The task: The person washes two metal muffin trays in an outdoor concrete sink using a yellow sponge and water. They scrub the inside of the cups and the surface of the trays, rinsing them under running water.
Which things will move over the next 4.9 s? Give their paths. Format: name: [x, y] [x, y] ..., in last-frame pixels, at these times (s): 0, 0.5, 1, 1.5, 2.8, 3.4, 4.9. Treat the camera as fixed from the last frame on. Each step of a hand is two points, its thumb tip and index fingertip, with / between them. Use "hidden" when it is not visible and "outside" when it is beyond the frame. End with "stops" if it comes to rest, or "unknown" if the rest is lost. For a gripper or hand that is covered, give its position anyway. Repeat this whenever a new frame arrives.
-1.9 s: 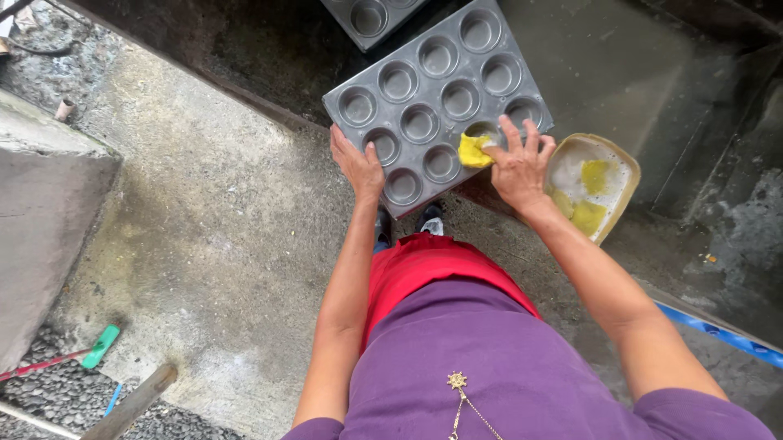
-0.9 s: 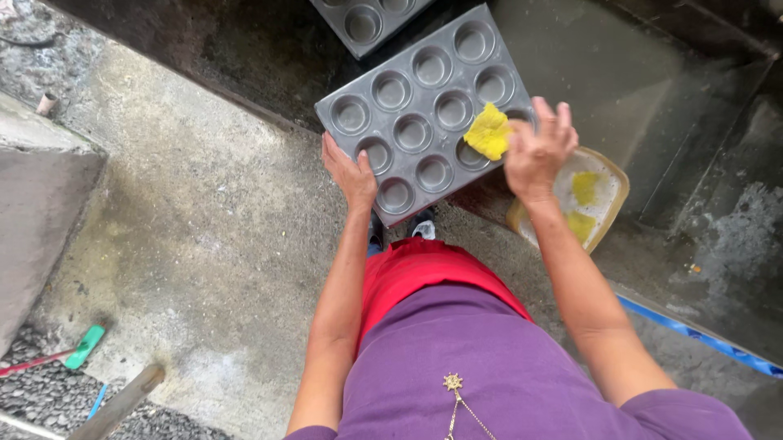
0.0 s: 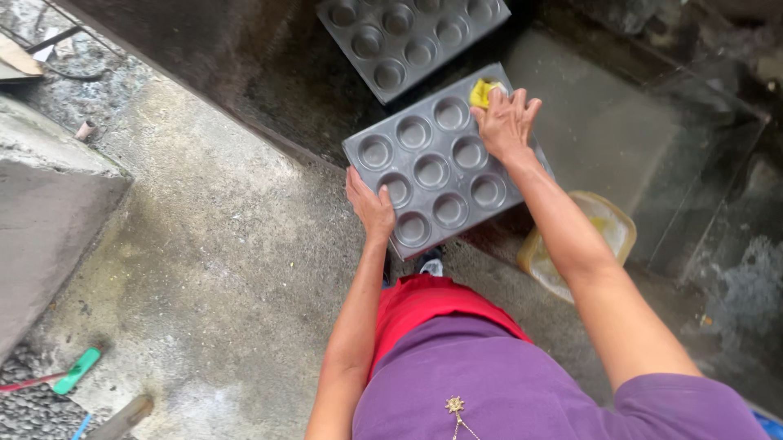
yellow sponge: [485, 94] [449, 110] [412, 118] [375, 163] [489, 184] [456, 205] [513, 132]
metal muffin tray: [449, 160] [449, 160] [449, 160] [454, 160] [486, 131] [497, 142] [418, 9]
left hand: [385, 184]/[350, 163] [384, 184]/[348, 163] [391, 191]/[365, 180] [388, 193]/[373, 193] [394, 181]/[398, 166] [407, 185]/[412, 175] [366, 38]/[349, 37]
right hand: [475, 107]/[490, 97] [438, 132]/[448, 119] [406, 141]/[411, 129] [380, 163]/[374, 152] [494, 194]/[493, 185] [460, 217]/[459, 211] [510, 154]/[513, 147]

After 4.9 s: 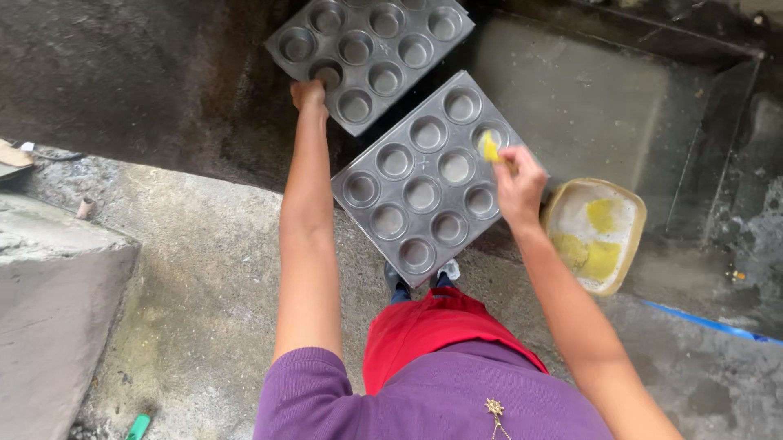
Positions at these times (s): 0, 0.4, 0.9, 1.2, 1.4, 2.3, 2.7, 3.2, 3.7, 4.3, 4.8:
yellow sponge: [491, 148] [492, 137] [482, 95] [462, 108] [453, 166] [425, 185] [412, 188] [396, 211] [356, 176] [390, 157] [418, 119]
metal muffin tray: [369, 37] [360, 79] stops
left hand: [325, 75]/[309, 77] [457, 191]/[436, 151] [462, 209]/[434, 167] [454, 202]/[429, 168] [415, 145]/[396, 121] [380, 185]/[348, 161] [410, 233]/[358, 217] [411, 237]/[360, 220] [409, 240]/[358, 223] [434, 217]/[396, 185] [433, 219]/[401, 187]
right hand: [493, 170]/[495, 163] [479, 151]/[489, 140] [487, 110]/[489, 99] [465, 120]/[464, 109] [460, 166]/[459, 156] [423, 211]/[427, 194] [411, 206]/[411, 192] [403, 202]/[396, 201] [360, 200]/[357, 184] [387, 167]/[390, 157] [413, 144]/[424, 130]

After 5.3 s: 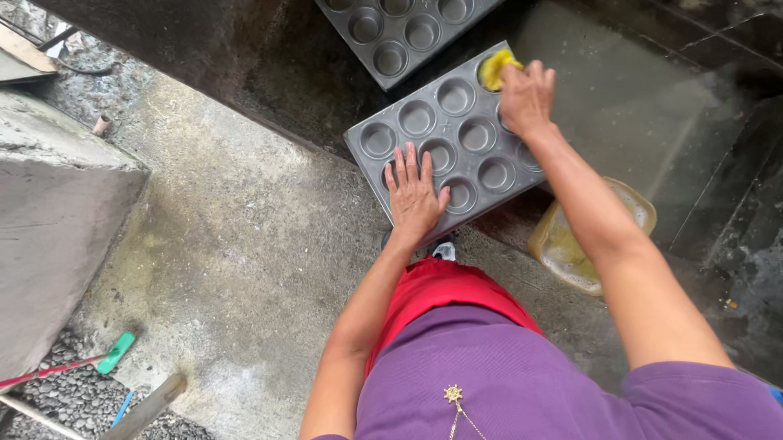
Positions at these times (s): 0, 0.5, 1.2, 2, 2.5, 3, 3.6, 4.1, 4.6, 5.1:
yellow sponge: [497, 68] [476, 66] [467, 155] [577, 200] [511, 190] [515, 159] [519, 117] [481, 128] [453, 143] [436, 150]
metal muffin tray: [458, 144] [458, 144] [475, 146] [511, 107] [428, 51] outside [406, 37] stops
left hand: [446, 193]/[424, 155] [446, 192]/[425, 158] [393, 183]/[377, 185] [409, 145]/[414, 144] [375, 100]/[371, 98] [382, 39]/[343, 19] [458, 187]/[447, 153] [458, 188]/[450, 155] [451, 184]/[423, 149] [431, 200]/[370, 175]
right hand: [491, 87]/[493, 85] [467, 80]/[467, 71] [481, 170]/[478, 162] [592, 203]/[608, 190] [513, 190]/[513, 179] [520, 156]/[517, 148] [504, 121]/[510, 123] [469, 154]/[479, 139] [454, 165]/[456, 155] [429, 180]/[438, 168]

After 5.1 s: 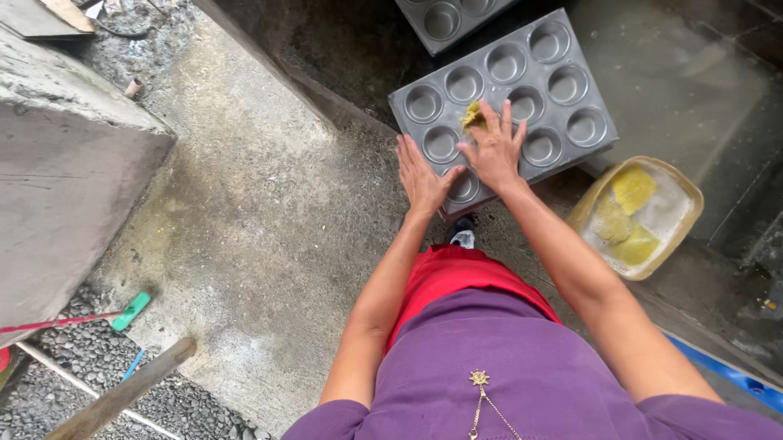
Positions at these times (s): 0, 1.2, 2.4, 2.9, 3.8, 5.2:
yellow sponge: [475, 117] [469, 196] [580, 133] [544, 27] [494, 72] [437, 93]
left hand: [464, 169]/[404, 137] [436, 151]/[404, 126] [496, 147]/[499, 123] [496, 149]/[499, 123] [496, 154]/[498, 132] [433, 140]/[406, 119]
right hand: [464, 148]/[473, 137] [484, 198]/[486, 191] [574, 132]/[583, 131] [530, 60]/[539, 49] [475, 86]/[500, 66] [441, 98]/[444, 85]

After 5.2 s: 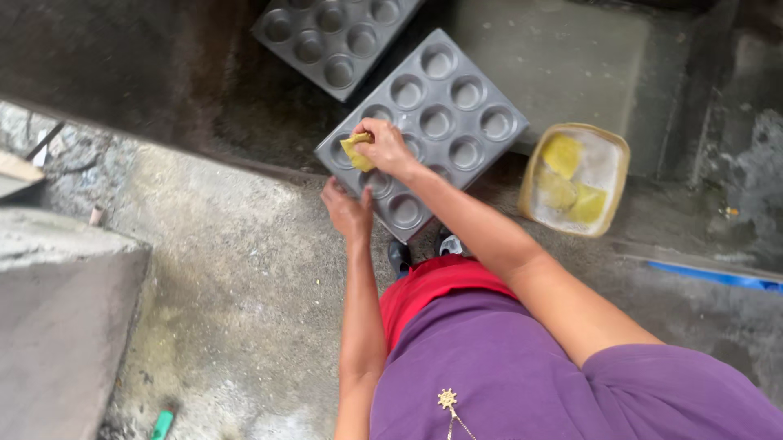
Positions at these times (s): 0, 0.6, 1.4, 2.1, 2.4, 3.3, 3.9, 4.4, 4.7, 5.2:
yellow sponge: [357, 150] [388, 156] [386, 166] [458, 142] [577, 149] [562, 161] [482, 102] [472, 103] [449, 107] [425, 125]
metal muffin tray: [421, 136] [410, 142] [411, 153] [432, 95] [449, 94] [348, 25] [349, 66] stops
left hand: [369, 190]/[338, 182] [355, 192]/[343, 196] [360, 193]/[338, 195] [372, 158]/[368, 160] [375, 157]/[370, 151] [304, 60]/[292, 59] [378, 87]/[353, 59] [434, 186]/[413, 154] stops
right hand: [362, 153]/[360, 141] [388, 152]/[387, 143] [387, 159]/[386, 151] [468, 136]/[469, 126] [586, 149]/[580, 145] [561, 171]/[555, 150] [480, 108]/[485, 94] [461, 110]/[468, 104] [456, 122]/[456, 114] [430, 142]/[433, 129]

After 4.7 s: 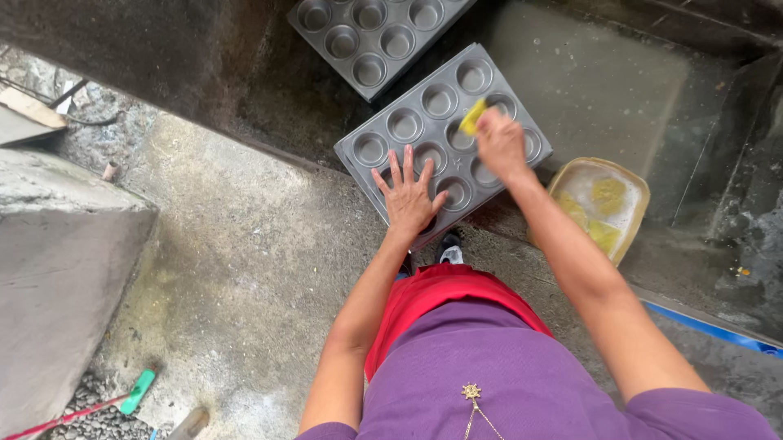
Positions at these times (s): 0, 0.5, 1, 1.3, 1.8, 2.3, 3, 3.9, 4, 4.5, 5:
yellow sponge: [473, 117] [445, 133] [422, 156] [393, 187] [387, 180] [412, 206] [451, 186] [455, 141] [452, 164] [518, 147] [521, 134]
left hand: [446, 195]/[429, 160] [441, 196]/[424, 162] [415, 203]/[355, 185] [409, 205]/[358, 184] [407, 205]/[363, 182] [388, 176]/[349, 161] [438, 172]/[442, 158] [433, 171]/[438, 152] [434, 169]/[437, 150] [453, 182]/[444, 152] [452, 183]/[445, 153]
right hand: [478, 134]/[480, 126] [449, 152]/[454, 138] [424, 173]/[422, 159] [398, 192]/[398, 179] [397, 197]/[394, 187] [412, 232]/[412, 213] [459, 207]/[461, 195] [471, 157]/[467, 157] [462, 177]/[459, 176] [538, 143]/[532, 146] [519, 149]/[523, 143]

